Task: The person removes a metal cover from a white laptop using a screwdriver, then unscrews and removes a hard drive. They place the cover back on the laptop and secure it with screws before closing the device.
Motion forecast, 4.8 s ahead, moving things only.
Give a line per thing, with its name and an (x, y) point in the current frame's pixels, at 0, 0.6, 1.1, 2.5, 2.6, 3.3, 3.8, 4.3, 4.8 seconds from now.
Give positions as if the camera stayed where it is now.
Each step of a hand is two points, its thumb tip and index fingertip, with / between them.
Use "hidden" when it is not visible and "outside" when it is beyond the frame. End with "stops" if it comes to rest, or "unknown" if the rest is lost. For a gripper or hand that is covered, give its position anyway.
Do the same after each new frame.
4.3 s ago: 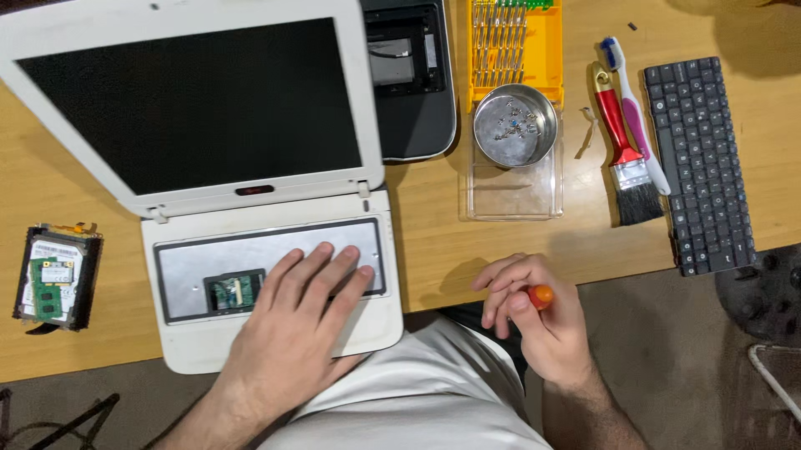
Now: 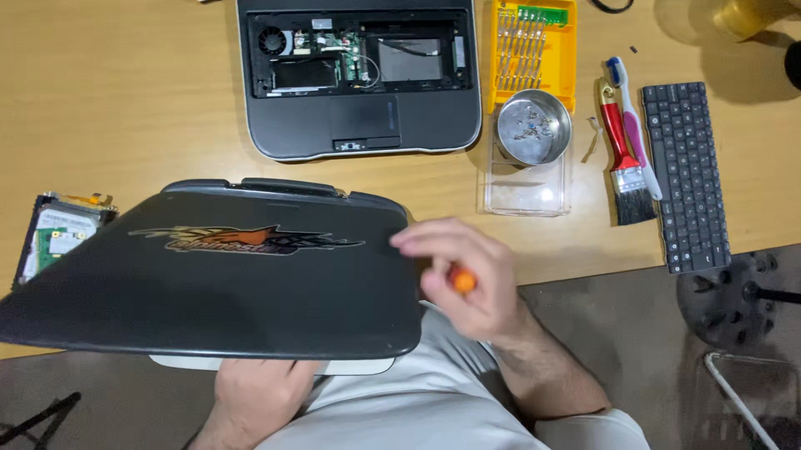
white laptop: (244, 269) (292, 185) stops
red and orange screwdriver: (458, 278) (440, 137) (615, 191) (577, 172) (586, 174) (608, 174) (463, 271) (453, 277) (455, 254)
left hand: (313, 420)/(326, 405) (343, 328)/(367, 301) (363, 335)/(378, 300) (363, 324)/(379, 295) (363, 326)/(380, 295) (395, 359)/(377, 296) (382, 301)/(364, 266) (372, 287)/(367, 286) (367, 290)/(368, 282)
right hand: (422, 278)/(404, 257) (408, 126)/(433, 124) (622, 187)/(613, 170) (563, 156)/(574, 153) (571, 154)/(581, 155) (611, 162)/(611, 156) (467, 268)/(465, 262) (453, 276)/(454, 270) (483, 244)/(455, 240)

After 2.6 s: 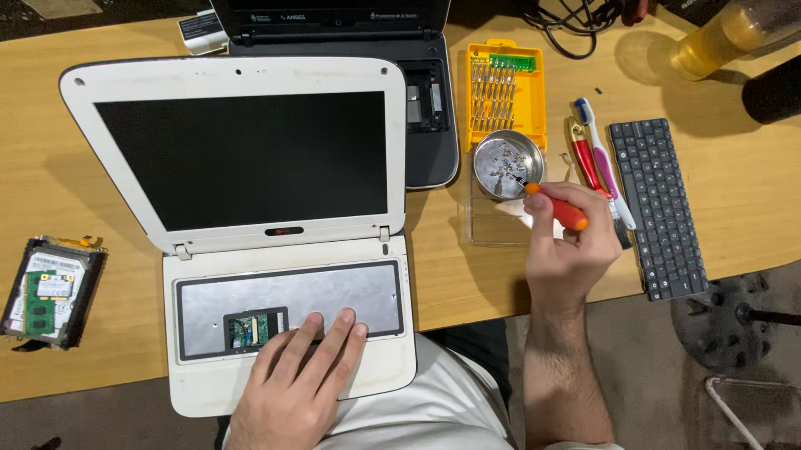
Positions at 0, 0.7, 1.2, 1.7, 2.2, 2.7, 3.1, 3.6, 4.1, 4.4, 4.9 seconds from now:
red and orange screwdriver: (554, 207) (575, 208) (442, 302) (432, 309) (431, 287) (403, 285) (342, 346) (536, 205) (498, 238) (468, 263) (436, 273)
left hand: (344, 359)/(362, 328) (377, 393)/(359, 329) (361, 334)/(343, 299) (352, 320)/(347, 319) (347, 323)/(348, 315) (320, 318)/(324, 311) (301, 315)/(315, 313) (375, 362)/(371, 330) (379, 382)/(367, 333) (387, 382)/(371, 329) (402, 372)/(379, 317)
right hand: (540, 189)/(549, 190) (578, 197)/(578, 190) (446, 299)/(444, 293) (432, 308)/(433, 301) (456, 277)/(431, 273) (399, 292)/(393, 289) (299, 329)/(291, 312) (511, 195)/(500, 185) (574, 218)/(553, 229) (482, 257)/(463, 249) (414, 274)/(434, 258)

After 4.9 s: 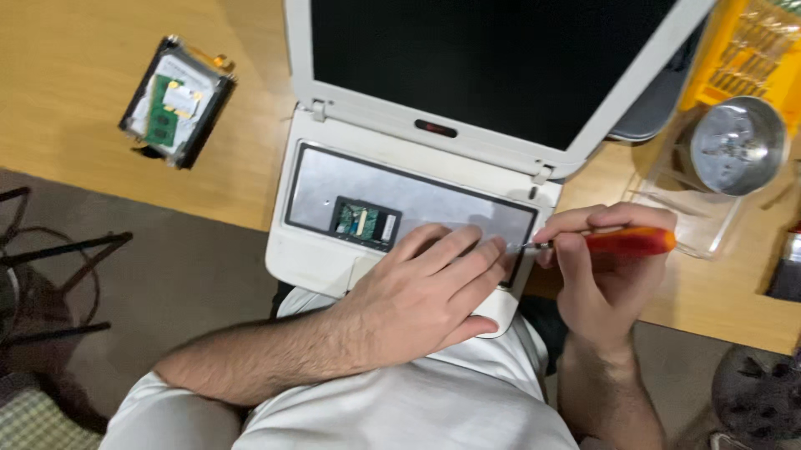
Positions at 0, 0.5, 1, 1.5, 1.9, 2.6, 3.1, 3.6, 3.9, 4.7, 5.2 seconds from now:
red and orange screwdriver: (601, 243) (606, 239) (600, 244) (603, 248) (600, 253) (598, 254) (603, 256) (601, 254) (602, 253) (600, 257) (617, 262)
left hand: (497, 326)/(499, 261) (495, 323)/(503, 258) (500, 323)/(504, 256) (499, 324)/(505, 259) (499, 325)/(505, 258) (504, 327)/(512, 250) (512, 318)/(512, 248) (498, 292)/(497, 251) (478, 271)/(492, 234) (510, 269)/(509, 242) (473, 287)/(471, 281)
right hand: (572, 234)/(603, 224) (566, 228)/(604, 221) (552, 236)/(591, 227) (555, 243)/(597, 226) (546, 248)/(597, 231) (547, 247)/(594, 233) (549, 247)/(598, 231) (551, 247)/(598, 231) (554, 247)/(600, 229) (553, 253)/(596, 238) (585, 244)/(615, 248)

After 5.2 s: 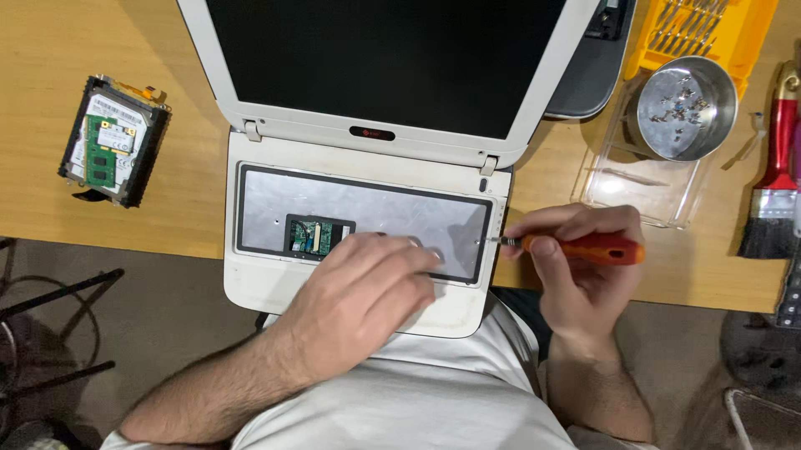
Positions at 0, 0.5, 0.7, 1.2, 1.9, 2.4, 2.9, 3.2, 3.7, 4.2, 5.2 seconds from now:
red and orange screwdriver: (576, 249) (562, 252) (562, 262) (580, 287) (538, 367) (432, 336) (174, 245) (194, 240) (449, 336) (632, 293) (673, 301)
grey metal cover plate with cutout: (364, 221) (364, 221) (364, 221) (354, 233) (371, 287) (274, 181) (75, 113) (67, 114) (124, 129) stops
round metal tin of screws: (685, 109) (685, 109) (685, 109) (685, 109) (685, 109) (685, 109) (685, 109) (685, 109) (685, 109) (685, 109) (659, 178)
left hand: (437, 291)/(433, 286) (428, 287)/(416, 295) (430, 288)/(417, 295) (433, 310)/(418, 310) (400, 415)/(404, 408) (400, 373)/(383, 349) (396, 349)/(391, 343) (380, 351)/(379, 340) (380, 283)/(385, 289) (499, 319)/(506, 312) (506, 334)/(509, 323)
right hand: (542, 235)/(573, 235) (529, 230)/(565, 236) (524, 240)/(558, 244) (561, 284)/(576, 275) (484, 319)/(498, 313) (384, 281)/(391, 254) (107, 158)/(173, 193) (146, 194)/(189, 199) (388, 289)/(386, 280) (603, 234)/(615, 221) (641, 280)/(648, 230)

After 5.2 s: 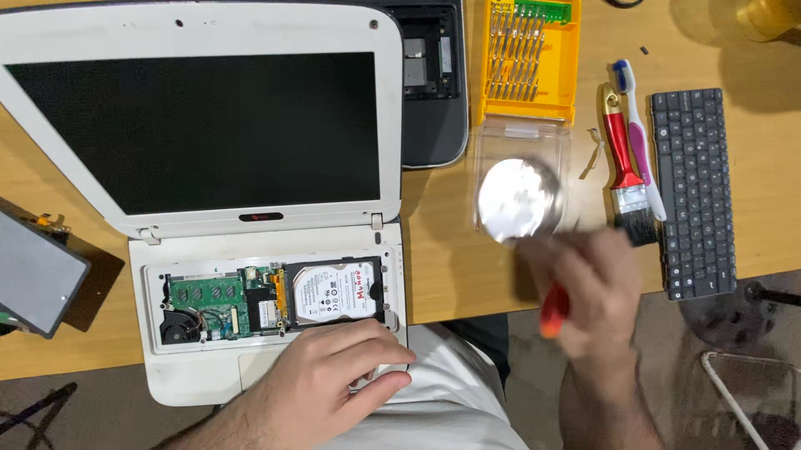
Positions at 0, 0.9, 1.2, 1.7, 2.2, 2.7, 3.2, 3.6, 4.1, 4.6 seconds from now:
red and orange screwdriver: (556, 304) (487, 329) (491, 316) (541, 326) (530, 248) (522, 250) (521, 250) (530, 247) (547, 246) (462, 297)
round metal tin of screws: (518, 200) (444, 249) (449, 236) (457, 228) stops
left hand: (409, 375)/(412, 363) (410, 378)/(412, 364) (410, 378)/(411, 363) (409, 378)/(410, 365) (409, 379)/(411, 366) (409, 379)/(411, 364) (407, 379)/(408, 365) (408, 378)/(409, 365) (407, 379)/(407, 366) (370, 352)/(357, 350)
right hand: (525, 292)/(525, 245) (466, 277)/(455, 275) (468, 267)/(460, 264) (508, 291)/(521, 292) (511, 245)/(545, 239) (501, 246)/(533, 240) (500, 245)/(533, 239) (514, 241)/(548, 235) (531, 235)/(561, 232) (448, 296)/(484, 279)

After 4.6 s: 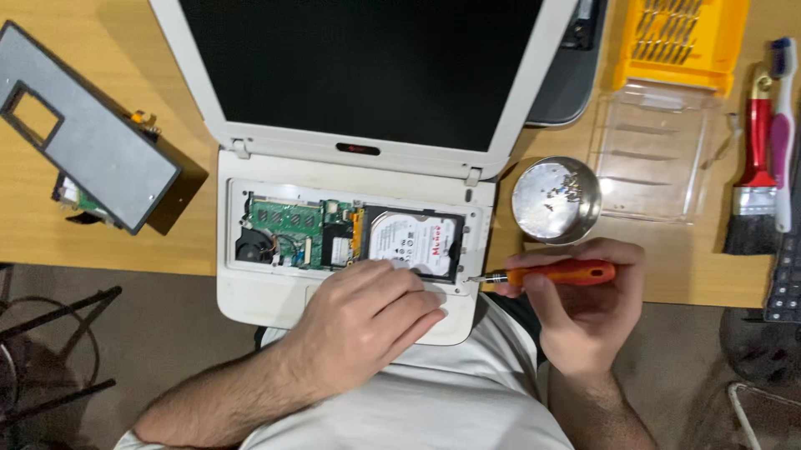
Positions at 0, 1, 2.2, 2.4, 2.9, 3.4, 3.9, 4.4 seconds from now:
red and orange screwdriver: (551, 274) (529, 288) (509, 313) (505, 323) (476, 327) (478, 318) (479, 321) (473, 326)
right hand: (534, 270)/(582, 259) (508, 285)/(550, 277) (480, 305)/(501, 294) (465, 308)/(484, 300) (468, 340)/(488, 339) (464, 327)/(496, 337) (478, 337)/(500, 345) (467, 324)/(483, 347)

